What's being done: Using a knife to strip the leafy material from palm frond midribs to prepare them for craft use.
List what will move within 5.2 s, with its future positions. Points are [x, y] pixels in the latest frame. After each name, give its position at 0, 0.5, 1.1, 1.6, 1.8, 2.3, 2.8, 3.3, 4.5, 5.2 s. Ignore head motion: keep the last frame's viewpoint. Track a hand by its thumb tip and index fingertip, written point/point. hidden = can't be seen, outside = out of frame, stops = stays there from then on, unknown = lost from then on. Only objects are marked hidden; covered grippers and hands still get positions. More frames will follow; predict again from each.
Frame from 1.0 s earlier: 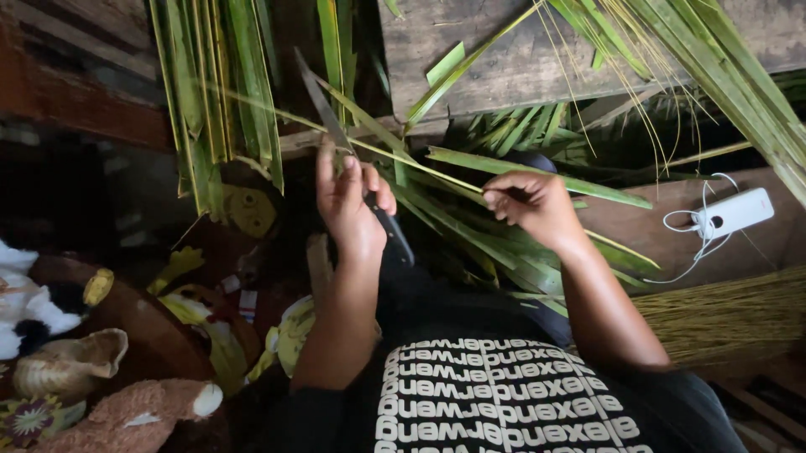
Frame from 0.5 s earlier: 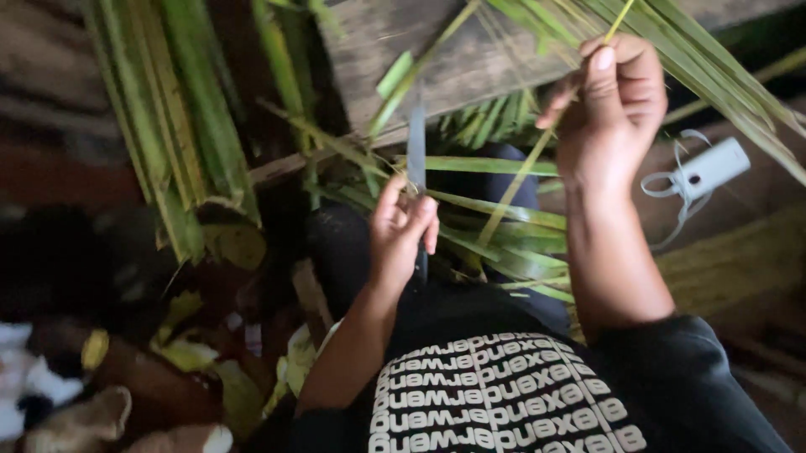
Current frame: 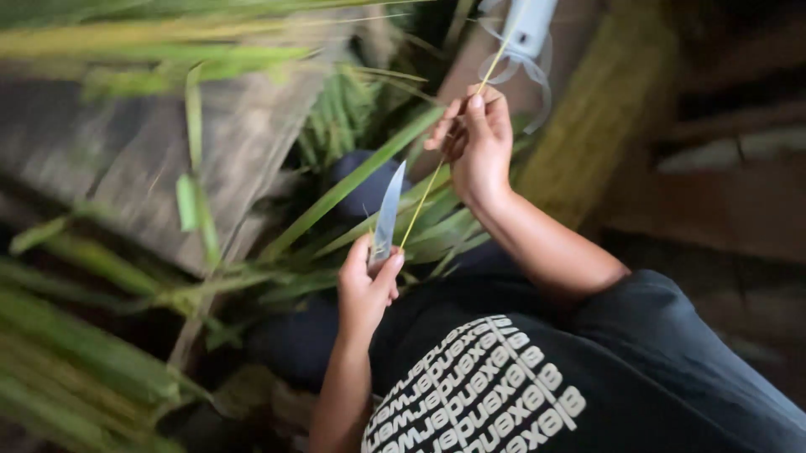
knife with black handle: [382, 249] [450, 228] [537, 191] [540, 186] [531, 181] [324, 252] [126, 373] [105, 382] [121, 366] [125, 360]
thin yellow palm midrib: [472, 101] [591, 116] [590, 145] [599, 153] hidden hidden hidden hidden hidden hidden
long green palm leaflet: [24, 368] [24, 368] [24, 368] [24, 368] [24, 368] [24, 368] [24, 368] [24, 368] outside outside
left hand: [398, 261]/[391, 244] [460, 242]/[456, 214] [545, 203]/[543, 179] [550, 199]/[546, 176] [543, 196]/[534, 172] [342, 255]/[331, 236] [151, 362]/[138, 354] [130, 368]/[110, 363] [127, 360]/[121, 352] [130, 352]/[122, 344]
right hand: [478, 97]/[472, 93] [601, 115]/[589, 107] [590, 157]/[601, 150] [601, 160]/[612, 152] [599, 159]/[612, 151] [368, 193]/[372, 192] [147, 328]/[162, 338] [142, 355]/[126, 344] [116, 328]/[135, 305] [111, 297]/[113, 279]

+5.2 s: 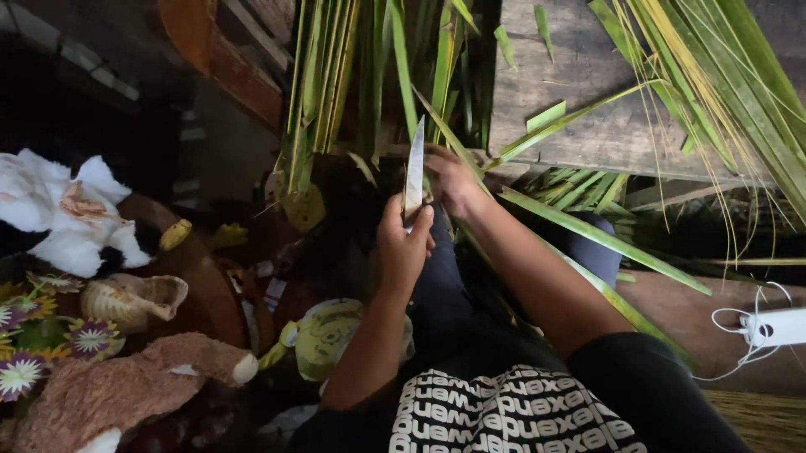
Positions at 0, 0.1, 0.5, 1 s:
knife with black handle: [412, 208] [414, 209] [472, 223] [534, 257]
long green palm leaflet: [401, 63] [422, 68] [535, 95] [672, 139]
left hand: [428, 211]/[416, 196] [428, 210]/[416, 196] [473, 225]/[473, 208] [534, 260]/[530, 232]
right hand: [419, 157]/[420, 145] [433, 174]/[427, 165] [522, 207]/[516, 201] [549, 259]/[545, 252]

